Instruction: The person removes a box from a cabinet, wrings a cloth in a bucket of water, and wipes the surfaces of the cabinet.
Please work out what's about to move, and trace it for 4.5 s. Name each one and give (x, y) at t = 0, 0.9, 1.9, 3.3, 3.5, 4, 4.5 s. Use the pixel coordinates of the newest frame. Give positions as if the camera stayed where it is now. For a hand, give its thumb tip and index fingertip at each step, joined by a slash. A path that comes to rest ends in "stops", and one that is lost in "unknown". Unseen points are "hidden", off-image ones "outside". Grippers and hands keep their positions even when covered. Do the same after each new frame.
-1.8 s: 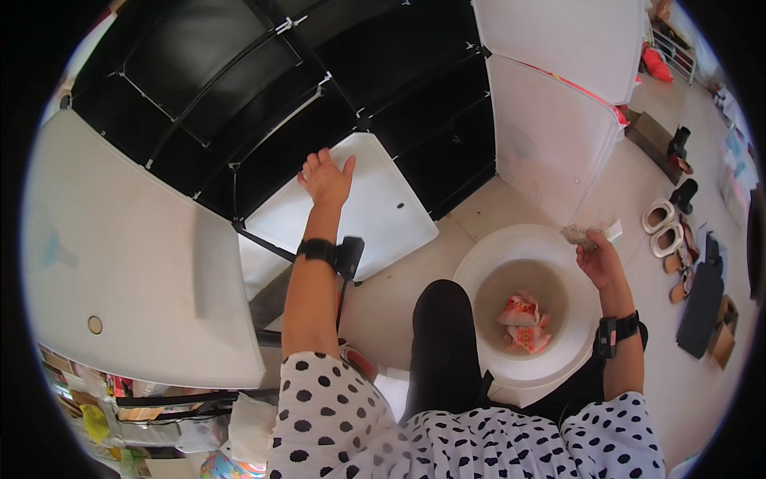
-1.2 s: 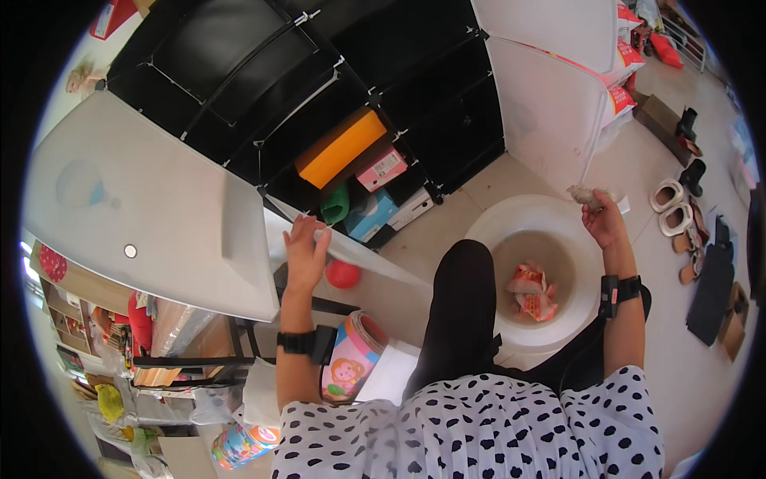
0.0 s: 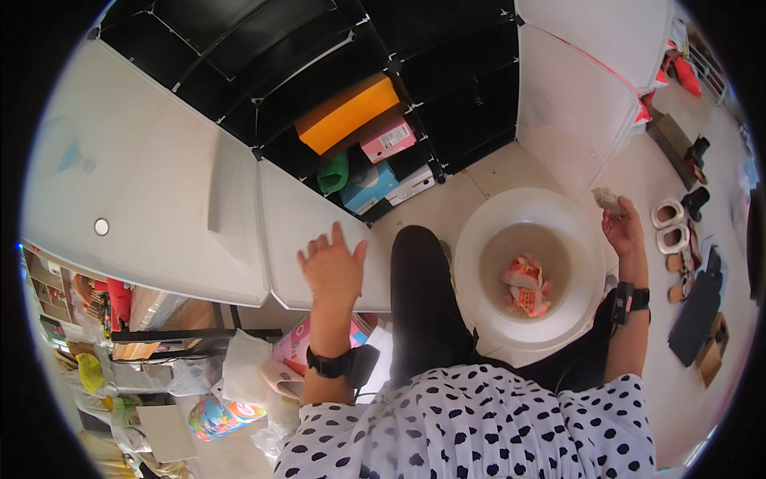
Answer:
orange shoe box: (347, 114) (349, 119) (363, 137) (630, 241) (631, 248) (652, 302) (641, 319)
crumpled dirty white wipe: (608, 201) (598, 197) (597, 195) (700, 265) (685, 240) (661, 231) (684, 250)
left hand: (359, 244)/(333, 226) (295, 141)/(304, 147) (324, 181)/(335, 186) (581, 213)/(577, 226) (599, 223)/(593, 232) (605, 264)/(600, 266) (622, 290)/(617, 285)
right hand: (619, 196)/(614, 197) (607, 194)/(602, 195) (604, 191)/(601, 192) (695, 248)/(698, 252) (681, 231)/(683, 236) (653, 226)/(663, 222) (682, 258)/(682, 250)

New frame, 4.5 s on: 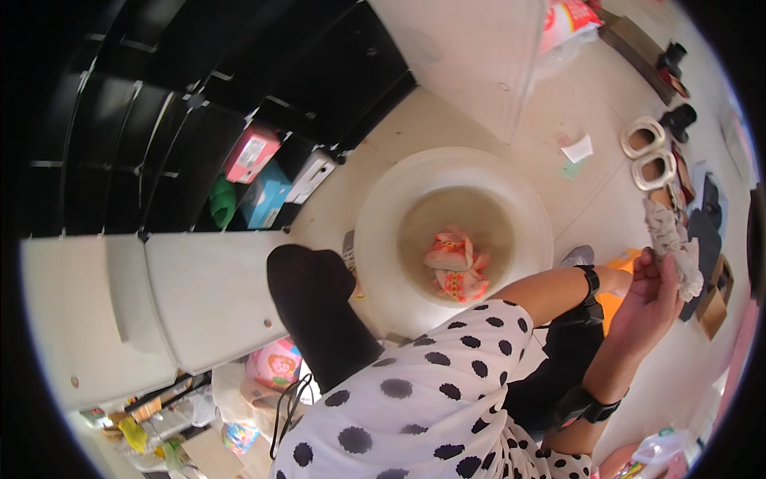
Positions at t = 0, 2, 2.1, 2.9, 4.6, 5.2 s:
orange shoe box: (620, 281) (631, 296) stops
crumpled dirty white wipe: (673, 245) (440, 233) (441, 228) (435, 220) (429, 234) (446, 217)
left hand: (592, 248)/(586, 240) (426, 245)/(429, 241) (424, 237)/(426, 230) (425, 229)/(426, 222) (424, 236)/(426, 225) (446, 211)/(446, 208)
right hand: (668, 262)/(670, 244) (457, 231)/(463, 205) (461, 232)/(467, 206) (457, 226)/(465, 208) (456, 235)/(461, 213) (463, 230)/(473, 194)

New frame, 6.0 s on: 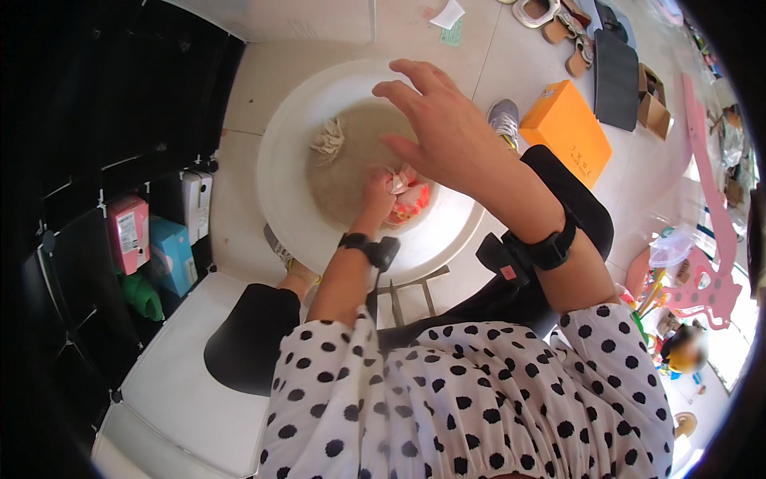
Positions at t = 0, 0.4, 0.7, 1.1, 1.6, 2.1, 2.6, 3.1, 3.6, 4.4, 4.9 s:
orange and pink patterned cloth: (407, 195) (399, 213) (434, 186) (386, 131) (372, 165) (411, 183) (435, 213) (431, 194) (432, 207) (437, 183) (439, 203)
left hand: (395, 187)/(392, 170) (387, 198)/(390, 178) (419, 173)/(412, 133) (323, 146)/(325, 141) (356, 159)/(376, 144) (352, 153)/(368, 149) (403, 169)/(418, 173) (393, 163)/(401, 157) (408, 164)/(427, 166) (427, 188)/(422, 171) (442, 222)/(413, 149)
right hand: (396, 133)/(387, 90) (422, 161)/(408, 118) (410, 165)/(409, 131) (378, 123)/(373, 103) (377, 155)/(372, 138) (421, 170)/(416, 149) (437, 177)/(411, 174) (423, 161)/(420, 158) (414, 195)/(415, 178) (447, 146)/(419, 142) (441, 153)/(419, 144)

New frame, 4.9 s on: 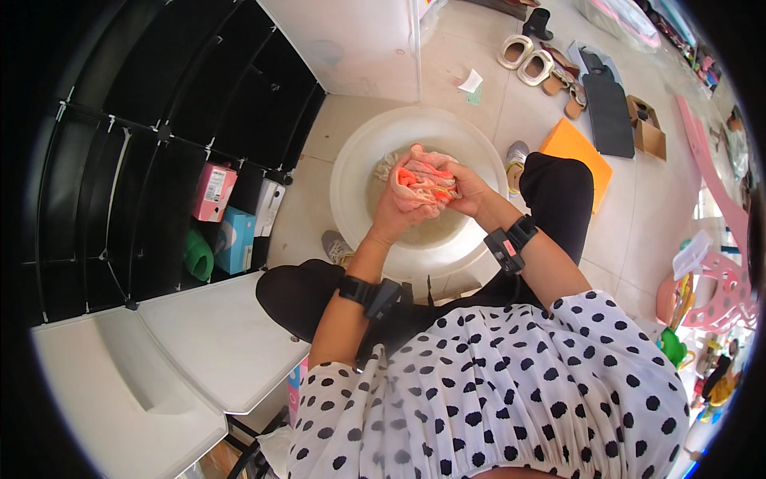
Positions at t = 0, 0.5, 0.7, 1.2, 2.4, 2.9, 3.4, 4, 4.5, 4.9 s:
orange and pink patterned cloth: (425, 182) (430, 184) (437, 193) (441, 189) (459, 159) (415, 158) (435, 202) (440, 204) (434, 185) (452, 139)
left hand: (434, 206)/(414, 159) (426, 172)/(417, 165) (427, 168)/(436, 166) (425, 169)/(443, 167) (479, 178)/(465, 164) (384, 154)/(402, 151) (427, 156)/(456, 157) (457, 202)/(476, 202) (450, 171)/(464, 175) (398, 118)/(450, 125)
right hand: (436, 163)/(421, 159) (443, 170)/(435, 162) (441, 183)/(436, 180) (444, 166)/(435, 160) (465, 123)/(447, 127) (424, 152)/(407, 137) (424, 202)/(414, 201) (428, 269)/(416, 262) (417, 244)/(413, 241) (474, 100)/(468, 102)

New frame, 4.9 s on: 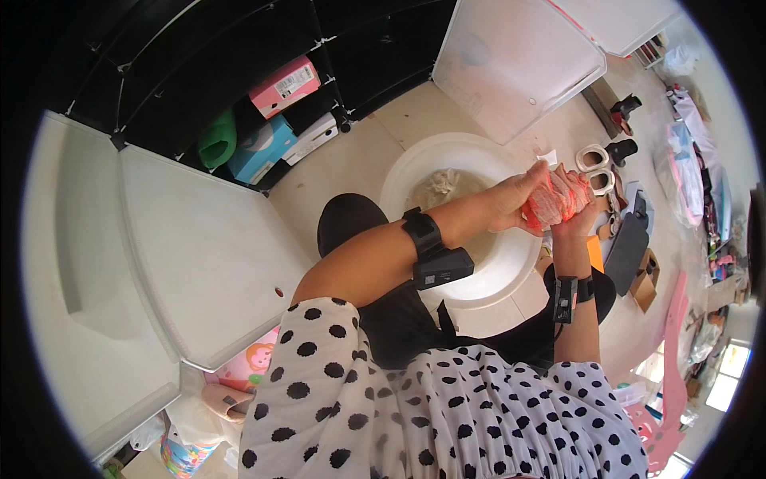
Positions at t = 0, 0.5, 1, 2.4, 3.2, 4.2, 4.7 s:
orange and pink patterned cloth: (554, 199) (543, 196) (551, 240) (521, 247) (512, 253) (513, 246) (508, 228)
left hand: (543, 159)/(557, 188) (546, 199)/(543, 185) (544, 253)/(548, 247) (540, 252)/(547, 264) (523, 247)/(521, 255) (517, 238)/(517, 247) (521, 221)/(521, 232)
right hand: (583, 184)/(579, 183) (566, 190)/(550, 177) (564, 215)/(543, 207) (479, 291)/(481, 283) (461, 288)/(467, 283) (463, 285)/(468, 282) (479, 280)/(487, 275)

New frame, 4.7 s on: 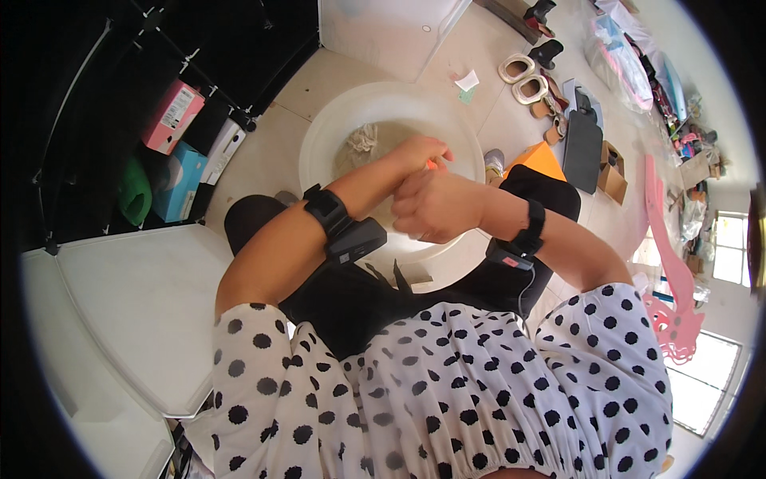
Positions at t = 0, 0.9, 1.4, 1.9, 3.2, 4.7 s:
orange and pink patterned cloth: (433, 165) (449, 168) (470, 131) (450, 115) (426, 123) (429, 169)
left hand: (447, 154)/(452, 165) (456, 137)/(456, 132) (467, 134)/(471, 107) (432, 94)/(445, 87) (410, 73)/(435, 76) (440, 137)/(446, 143)
right hand: (417, 231)/(425, 224) (461, 165)/(430, 134) (486, 109)/(466, 102) (453, 117)/(455, 82) (425, 140)/(428, 96) (423, 242)/(416, 229)

